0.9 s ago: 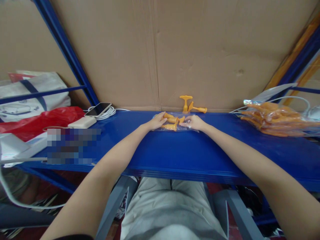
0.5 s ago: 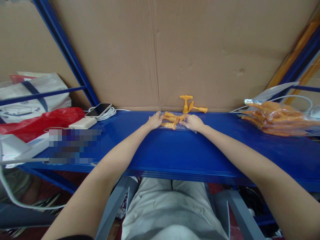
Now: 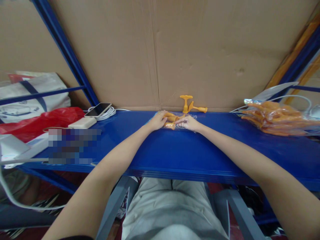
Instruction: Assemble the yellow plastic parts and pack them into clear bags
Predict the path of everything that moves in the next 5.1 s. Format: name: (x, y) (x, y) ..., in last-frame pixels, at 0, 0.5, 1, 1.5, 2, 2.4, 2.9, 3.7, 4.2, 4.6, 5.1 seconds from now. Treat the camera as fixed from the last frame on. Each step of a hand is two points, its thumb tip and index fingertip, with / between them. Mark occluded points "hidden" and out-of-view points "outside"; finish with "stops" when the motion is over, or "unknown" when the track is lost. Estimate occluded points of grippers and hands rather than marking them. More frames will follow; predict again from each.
yellow plastic T-handle: (197, 109) (197, 109) (197, 109) (197, 109) (194, 109) (197, 113) (207, 117) (208, 119) (194, 122) (186, 121) (180, 119)
left hand: (166, 118)/(168, 112) (167, 118)/(171, 116) (167, 119)/(171, 117) (167, 118)/(171, 119) (167, 118)/(171, 118) (168, 118)/(170, 118) (167, 117)/(170, 117) (167, 118)/(170, 117) (167, 118)/(170, 117) (168, 117)/(170, 117) (167, 115)/(168, 112)
right hand: (176, 124)/(173, 125) (178, 121)/(173, 120) (185, 121)/(178, 120) (189, 114)/(184, 115) (196, 112)/(194, 106) (202, 115)/(196, 116) (208, 118)/(212, 121) (213, 122)/(215, 123) (201, 124)/(200, 124) (192, 124)/(191, 124) (188, 120)/(190, 115)

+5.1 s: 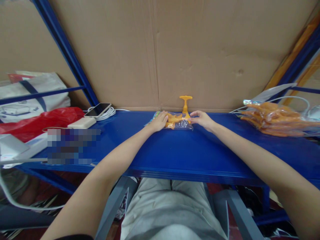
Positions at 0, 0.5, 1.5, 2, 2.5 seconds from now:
yellow plastic T-handle: (180, 119) (176, 120) stops
yellow plastic T-handle: (186, 103) (186, 103) (186, 103) (188, 105) (201, 115)
left hand: (167, 116)/(168, 113) (161, 110)/(164, 112) (165, 117)/(166, 115) stops
right hand: (188, 121)/(189, 116) (183, 121)/(186, 119) (190, 106)/(186, 95) (186, 105)/(189, 100) (204, 104)/(208, 108)

